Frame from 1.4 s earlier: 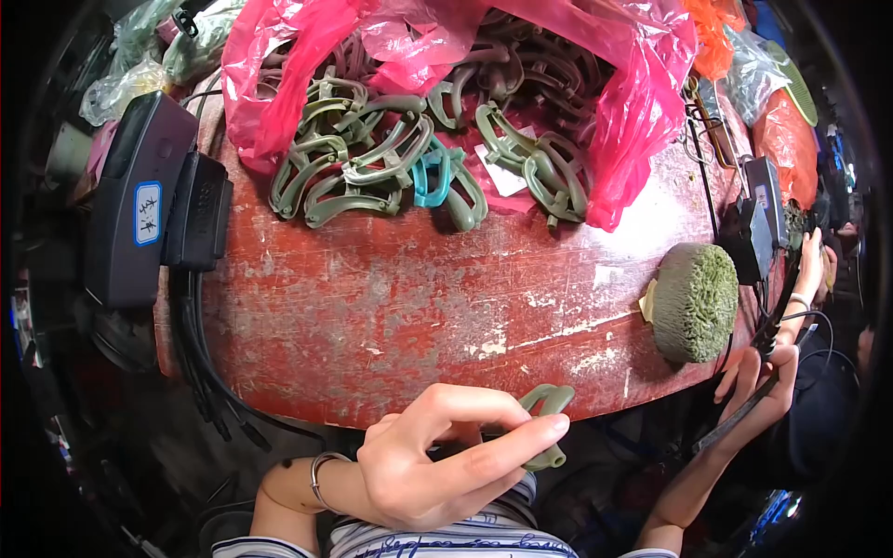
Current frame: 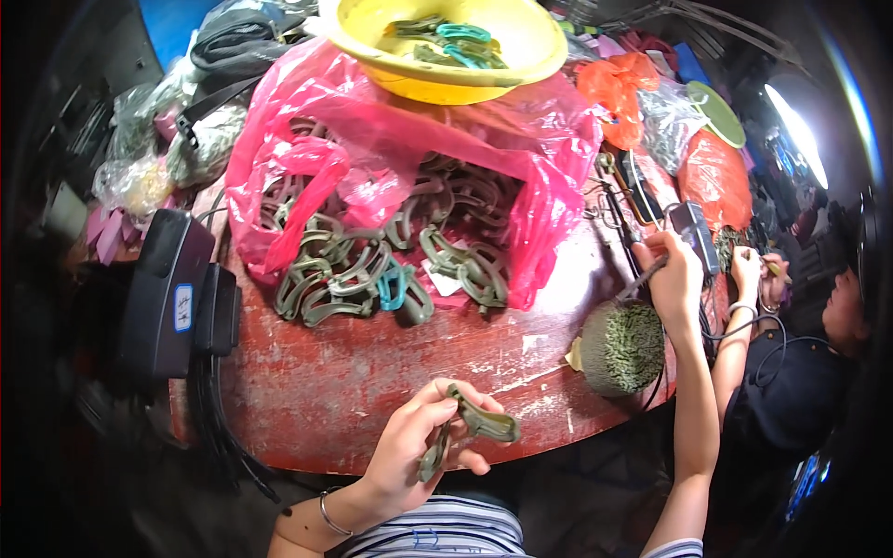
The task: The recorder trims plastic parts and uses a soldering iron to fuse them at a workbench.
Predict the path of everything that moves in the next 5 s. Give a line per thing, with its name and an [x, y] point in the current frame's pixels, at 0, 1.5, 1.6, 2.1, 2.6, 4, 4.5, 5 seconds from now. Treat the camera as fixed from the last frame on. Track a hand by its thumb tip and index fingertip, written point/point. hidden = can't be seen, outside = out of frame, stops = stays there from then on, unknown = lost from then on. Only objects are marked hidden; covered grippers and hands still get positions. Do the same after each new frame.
metal trimming knife: [643, 278] [506, 346] [484, 330] [447, 324] [413, 319] [577, 425] [568, 447] [571, 427]
bunch of green plastic clip parts: [458, 430] [413, 442] [411, 441] [379, 449] [376, 437] [429, 446] stops
left hand: [447, 397]/[475, 401] [444, 402]/[445, 383] [440, 400]/[439, 387] [381, 388]/[382, 369] [388, 391]/[383, 364] [468, 398]/[480, 379] [456, 378]/[485, 368] [470, 399]/[487, 366]
right hand: [640, 247]/[654, 244] [461, 357]/[489, 299] [447, 345]/[477, 285] [435, 310]/[443, 290] [421, 318]/[439, 287] [584, 432]/[558, 388] [566, 462]/[543, 433] [552, 433]/[535, 401]

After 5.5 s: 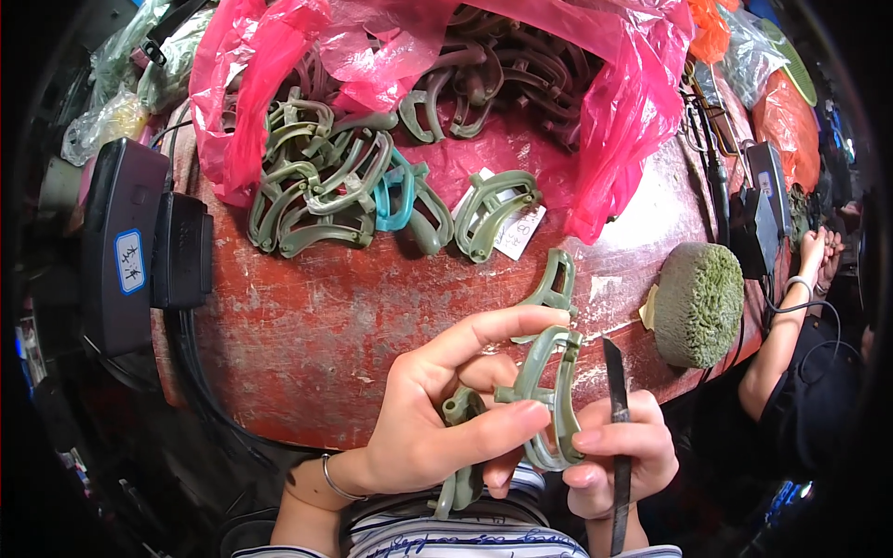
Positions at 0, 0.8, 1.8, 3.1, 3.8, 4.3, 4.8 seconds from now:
metal trimming knife: [619, 439] [618, 438] [633, 454] [622, 438] [666, 445] [660, 444] [623, 432]
bunch of green plastic clip parts: [460, 449] [458, 447] [466, 445] [481, 450] [468, 456] [471, 456] [488, 453]
green plastic clip part: [546, 398] [547, 400] [541, 400] [554, 419] [544, 427] [551, 425] [569, 428]
left hand: [539, 414]/[548, 316] [534, 406]/[548, 321] [535, 402]/[543, 325] [560, 476]/[547, 337] [537, 432]/[545, 345] [545, 434]/[557, 347] [545, 429]/[570, 395]
right hand: [548, 486]/[585, 434] [585, 477]/[594, 401] [605, 491]/[606, 426] [614, 464]/[600, 437] [627, 455]/[609, 403] [638, 428]/[620, 386] [565, 429]/[590, 397]

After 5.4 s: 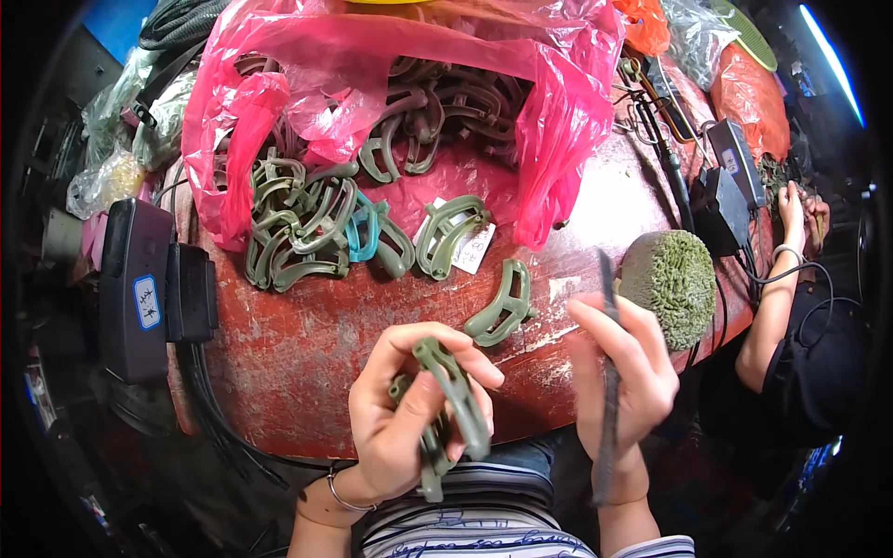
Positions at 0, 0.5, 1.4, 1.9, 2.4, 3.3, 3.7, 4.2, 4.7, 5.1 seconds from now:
metal trimming knife: [610, 377] [532, 351] [604, 412] [630, 463] [622, 465] [599, 483] [623, 458] [582, 490] [595, 480] [584, 425]
bunch of green plastic clip parts: [426, 439] [413, 421] [427, 412] [423, 407] [417, 410] [415, 409] [420, 410] [418, 409] [418, 410] [428, 422]
green plastic clip part: [502, 307] [508, 320] [512, 373] [503, 372] [501, 383] [494, 379] [500, 380] [497, 378] [497, 378] [504, 389]
left hand: [437, 371]/[457, 338] [431, 370]/[437, 382] [487, 377]/[498, 345] [476, 366]/[494, 345] [470, 366]/[497, 331] [467, 361]/[492, 317] [471, 366]/[490, 315] [472, 366]/[488, 313] [471, 364]/[487, 315] [497, 403]/[483, 317]
right hand: [564, 346]/[577, 311] [523, 328]/[529, 280] [559, 408]/[567, 381] [638, 479]/[611, 430] [585, 462]/[600, 430] [569, 489]/[579, 443] [602, 463]/[596, 420] [571, 520]/[576, 465] [572, 486]/[585, 439] [539, 437]/[550, 410]

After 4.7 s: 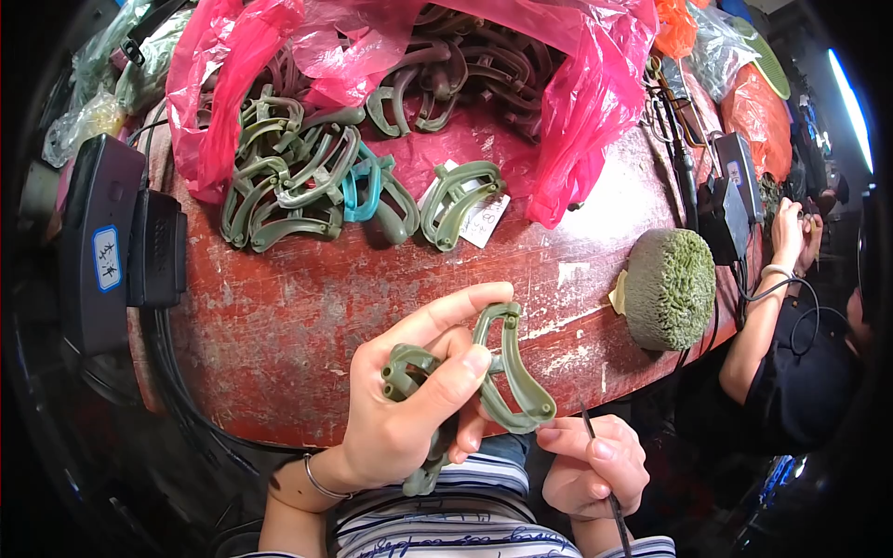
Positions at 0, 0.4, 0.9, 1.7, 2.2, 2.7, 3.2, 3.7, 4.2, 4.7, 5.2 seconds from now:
metal trimming knife: [607, 481] [593, 423] [585, 419] [661, 418] [648, 412] [626, 425] [607, 428] [616, 417] [612, 417] [583, 413] [666, 397]
bunch of green plastic clip parts: [416, 400] [428, 416] [437, 407] [445, 410] [445, 404] [442, 405] [440, 409] [447, 415] [453, 416] [444, 414] [451, 412]
green plastic clip part: [511, 368] [519, 382] [522, 385] [528, 389] [529, 390] [525, 391] [524, 396] [534, 400] [537, 399] [524, 392] [535, 400]
left hand: [483, 351]/[497, 295] [509, 396]/[497, 298] [531, 425]/[516, 308] [540, 440]/[524, 329] [549, 441]/[526, 326] [540, 445]/[518, 330] [541, 451]/[516, 334] [540, 462]/[529, 342] [547, 458]/[541, 341] [531, 446]/[545, 328] [551, 455]/[544, 346]
right hand: [582, 487]/[599, 438] [543, 434]/[558, 405] [569, 439]/[563, 420] [604, 411]/[603, 377] [606, 424]/[596, 386] [567, 425]/[575, 396] [552, 415]/[566, 407] [570, 410]/[575, 402] [574, 418]/[572, 399] [572, 439]/[559, 408] [615, 419]/[621, 401]

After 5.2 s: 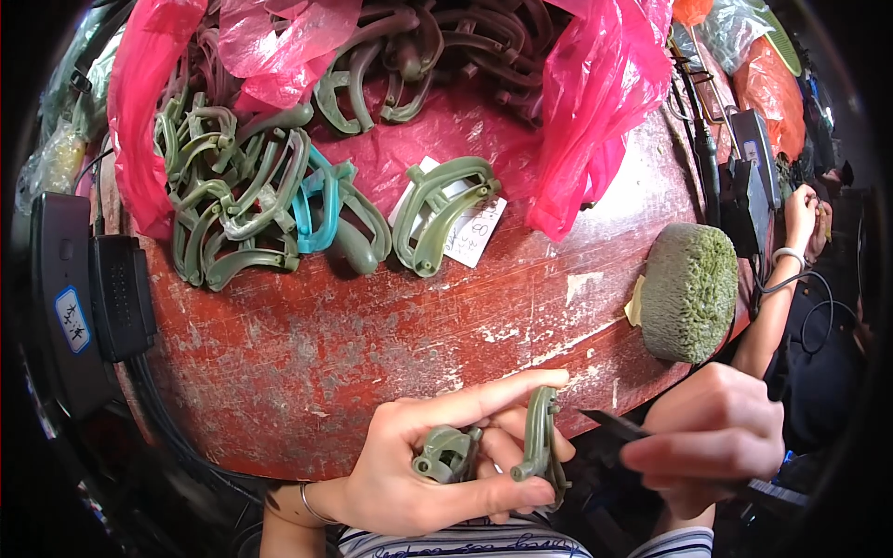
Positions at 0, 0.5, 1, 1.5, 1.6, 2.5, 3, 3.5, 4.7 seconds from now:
metal trimming knife: [684, 458] [670, 458] [649, 470] [699, 403] [707, 393] [664, 479] [663, 485] [677, 472] [741, 251]
left hand: [554, 504]/[551, 375] [551, 514]/[536, 378] [543, 501]/[550, 375] [537, 492]/[551, 371] [537, 494]/[555, 376] [538, 516]/[533, 398] [558, 507]/[536, 398] [560, 494]/[539, 392] [538, 470]/[523, 374]
right hand: [625, 480]/[634, 459] [607, 484]/[620, 435] [585, 463]/[594, 451] [667, 428]/[653, 400] [651, 413]/[642, 382] [624, 511]/[604, 470] [614, 516]/[616, 476] [649, 499]/[612, 456] [737, 180]/[739, 170]

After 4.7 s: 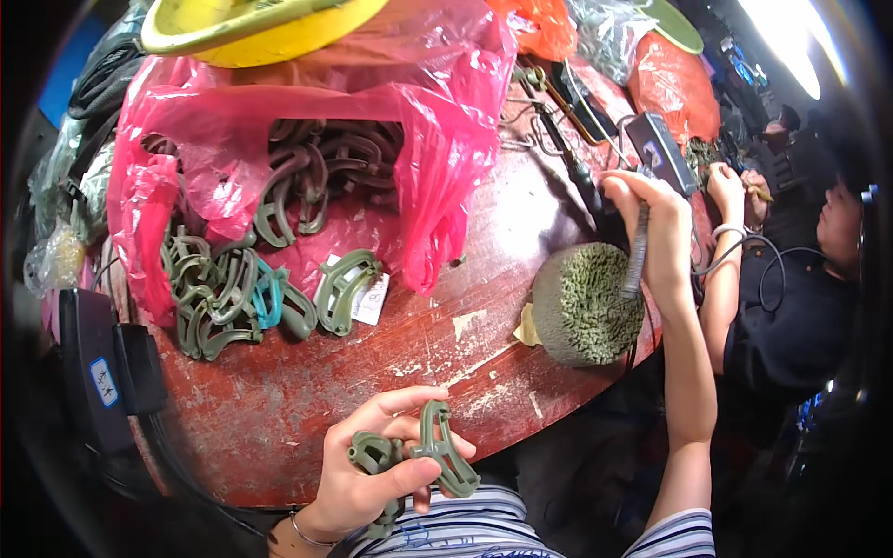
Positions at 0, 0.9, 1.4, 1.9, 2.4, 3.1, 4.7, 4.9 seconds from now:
metal trimming knife: [638, 248] [565, 467] [563, 468] [561, 468] [560, 469] [564, 467] [623, 443] [637, 433]
corded soldering iron: [582, 179] [537, 443] [530, 447] [528, 447] [527, 446] [529, 445] [600, 400] [629, 389]
bunch of green plastic clip parts: [377, 467] [367, 477] [368, 480] [369, 480] [369, 482] [368, 485] stops
left hand: [439, 458]/[433, 394] [433, 472]/[409, 398] [438, 480]/[408, 402] [441, 481]/[411, 400] [441, 484]/[411, 401] [438, 486]/[408, 407] stops
right hand: [614, 187]/[617, 178] [506, 466]/[548, 431] [505, 471]/[541, 435] [506, 469]/[541, 434] [504, 469]/[541, 436] [509, 475]/[542, 435] [579, 425]/[619, 408] [618, 394]/[642, 405]

